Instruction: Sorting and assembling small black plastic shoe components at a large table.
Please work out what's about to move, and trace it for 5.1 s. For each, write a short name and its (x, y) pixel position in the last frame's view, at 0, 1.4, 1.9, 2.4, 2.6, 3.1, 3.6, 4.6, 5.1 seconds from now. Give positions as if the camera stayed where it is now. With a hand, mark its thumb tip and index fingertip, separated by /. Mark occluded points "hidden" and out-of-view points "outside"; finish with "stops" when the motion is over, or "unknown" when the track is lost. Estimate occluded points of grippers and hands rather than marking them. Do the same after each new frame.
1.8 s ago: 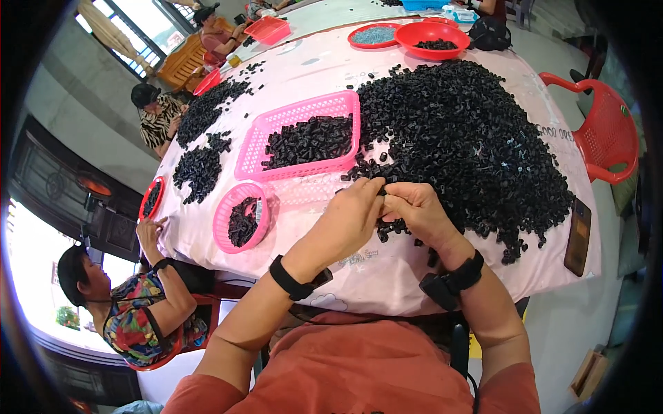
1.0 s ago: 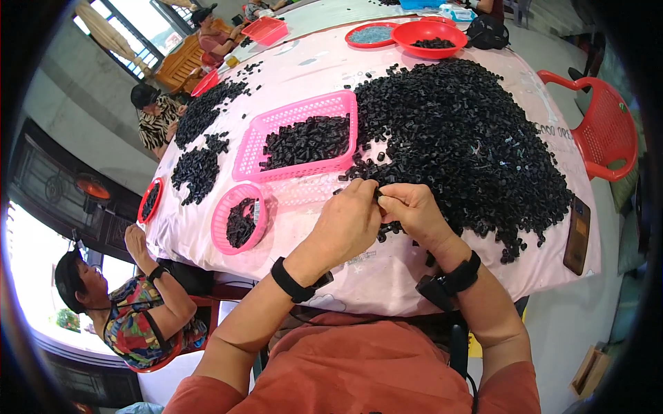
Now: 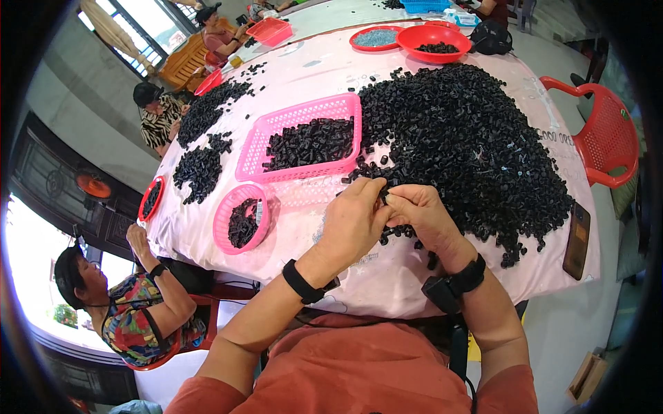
small black plastic component: hidden hidden (379, 204) (408, 179) (405, 177) (404, 177) (402, 178) (399, 182) (392, 188)
left hand: (385, 205)/(382, 183) (383, 245)/(382, 236) (379, 210)/(376, 207) (380, 233)/(389, 228) (372, 231)/(380, 226) (394, 244)/(401, 238) (398, 244)/(410, 234) (362, 244)/(366, 240) (377, 254)/(379, 251)
right hand: (388, 198)/(378, 201) (394, 190)/(383, 190) (381, 207)/(378, 207) (401, 180)/(400, 180) (400, 179)/(396, 178) (401, 179)/(393, 174) (398, 180)/(395, 180) (395, 186)/(390, 182) (390, 192)/(384, 190)

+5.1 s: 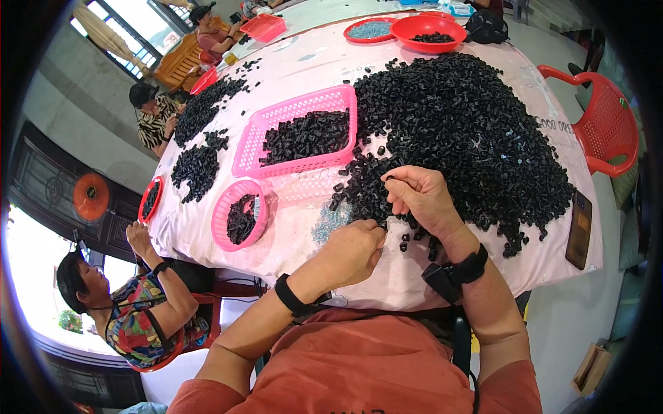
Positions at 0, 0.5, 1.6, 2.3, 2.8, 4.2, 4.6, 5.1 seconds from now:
small black plastic component: (390, 179) (377, 195) (378, 196) (390, 179) (394, 174) stops
left hand: (376, 247)/(378, 243) (362, 198)/(361, 193) (368, 196)/(370, 193) (399, 249)/(400, 245) (403, 255)/(409, 246) (409, 248)/(426, 228) (407, 245)/(418, 226) (404, 240)/(412, 223)
right hand: (387, 184)/(381, 181) (380, 201)/(374, 196) (379, 205)/(374, 203) (389, 183)/(385, 183) (393, 178)/(388, 176) stops

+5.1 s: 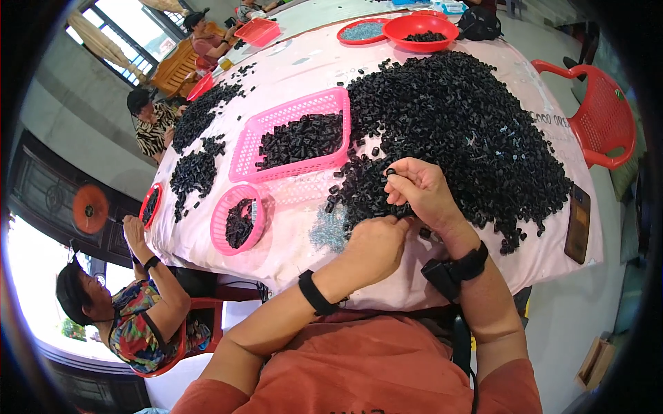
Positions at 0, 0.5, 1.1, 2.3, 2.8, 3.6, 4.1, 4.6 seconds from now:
small black plastic component: (391, 173) (381, 188) (375, 188) (376, 189) (357, 186) hidden hidden hidden
left hand: (400, 241)/(409, 223) (364, 197)/(368, 185) (367, 190)/(372, 176) (382, 200)/(376, 178) (362, 195)/(357, 181) (372, 223)/(373, 212) (368, 209)/(365, 204) (366, 203)/(368, 195)
right hand: (390, 176)/(384, 173) (381, 193)/(377, 191) (377, 195)/(373, 196) (381, 184)/(375, 198) (386, 177)/(378, 193) (396, 167)/(387, 173) (383, 187)/(379, 186) (379, 201)/(375, 195)

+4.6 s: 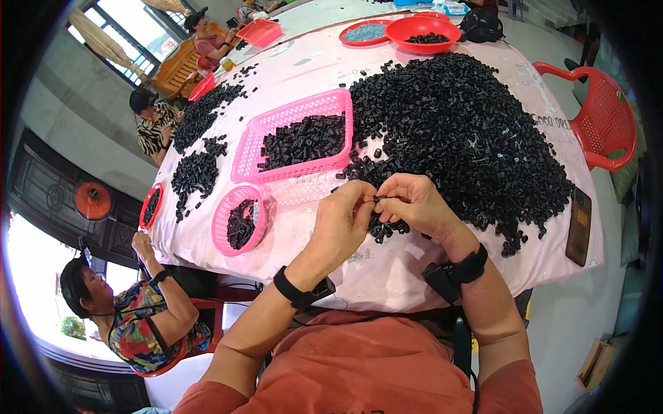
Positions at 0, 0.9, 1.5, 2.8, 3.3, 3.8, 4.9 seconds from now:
small black plastic component: (377, 199) (384, 187) (376, 201) (377, 192) (377, 192) (377, 192) (394, 170)
left hand: (368, 204)/(370, 196) (370, 254)/(368, 250) (365, 201)/(366, 196) (371, 189)/(370, 193) (372, 189)/(369, 197) (371, 185)/(367, 194) (388, 223)/(394, 213)
right hand: (381, 203)/(377, 197) (384, 190)/(379, 189) (379, 206)/(373, 204) (379, 198)/(373, 201) (377, 200)/(372, 203) (376, 199)/(374, 200) (394, 173)/(390, 172)

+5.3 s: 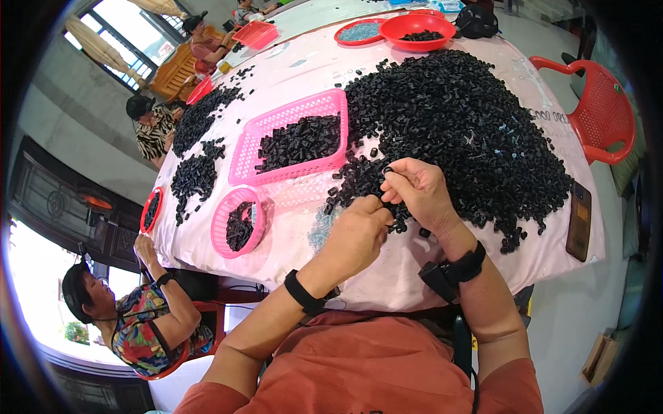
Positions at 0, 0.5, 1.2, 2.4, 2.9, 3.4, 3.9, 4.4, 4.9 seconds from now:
small black plastic component: (388, 171) (390, 168) (374, 198) (370, 200) (370, 198) (372, 196) stops
left hand: (381, 229)/(388, 221) (390, 233)/(397, 224) (358, 206)/(361, 198) (358, 203)/(362, 196) (361, 199)/(362, 192) (363, 195)/(363, 190) (368, 198)/(370, 184) (382, 204)/(378, 179) (377, 202)/(373, 179)
right hand: (388, 174)/(384, 173) (389, 172)/(385, 171) (375, 201)/(371, 200) (373, 207)/(367, 205) (373, 204)/(368, 204) (373, 203)/(368, 204) (376, 194)/(370, 199) (381, 186)/(373, 193) (378, 191)/(370, 201)

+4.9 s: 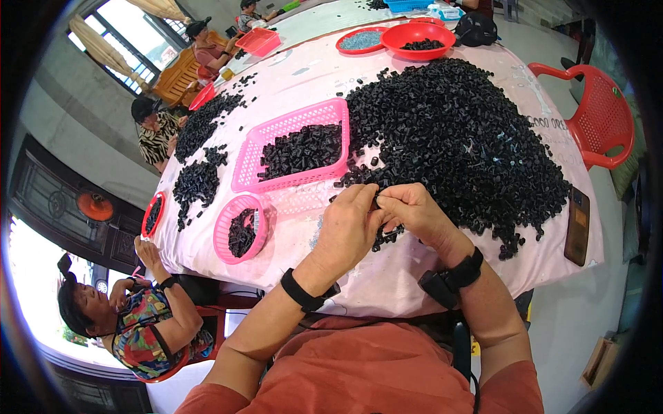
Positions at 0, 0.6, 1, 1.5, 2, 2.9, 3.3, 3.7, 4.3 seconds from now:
left hand: (379, 210)/(375, 188) (371, 210)/(368, 193) (371, 209)/(365, 192) (362, 216)/(361, 196) (360, 243)/(363, 236) (371, 249)/(372, 237) (370, 246)/(371, 236) (375, 221)/(374, 210) (377, 228)/(380, 218)
right hand: (379, 200)/(372, 209) (386, 186)/(377, 196) (385, 191)/(378, 197) (389, 186)/(383, 191) (393, 180)/(387, 183) (388, 186)/(383, 188) (390, 181)/(385, 184) (398, 173)/(392, 176) (395, 176)/(389, 179)

